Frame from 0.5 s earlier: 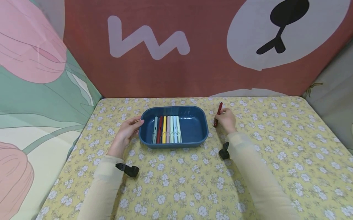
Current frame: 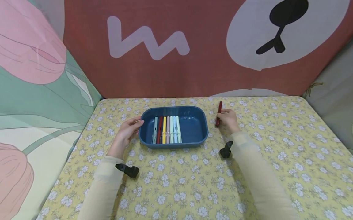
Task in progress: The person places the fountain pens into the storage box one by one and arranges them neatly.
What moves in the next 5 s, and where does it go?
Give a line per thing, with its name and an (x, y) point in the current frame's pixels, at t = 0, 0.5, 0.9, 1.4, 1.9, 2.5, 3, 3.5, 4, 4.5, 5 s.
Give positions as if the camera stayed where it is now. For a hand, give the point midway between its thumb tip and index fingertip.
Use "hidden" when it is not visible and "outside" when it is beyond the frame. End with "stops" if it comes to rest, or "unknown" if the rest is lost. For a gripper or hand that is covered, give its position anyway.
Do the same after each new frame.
dark red fountain pen: (219, 114) (222, 113) (221, 109) (220, 105) (217, 99) (209, 98) (202, 102) (194, 107) (193, 111) (189, 115) (186, 119)
right hand: (221, 112) (223, 112) (223, 109) (221, 104) (218, 98) (210, 98) (203, 101) (195, 106) (190, 108) (187, 112) (184, 116)

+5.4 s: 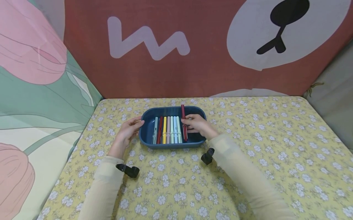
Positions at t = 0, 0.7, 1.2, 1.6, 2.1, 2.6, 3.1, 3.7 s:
dark red fountain pen: (184, 122) (183, 126) (182, 127) stops
right hand: (184, 119) (184, 124) stops

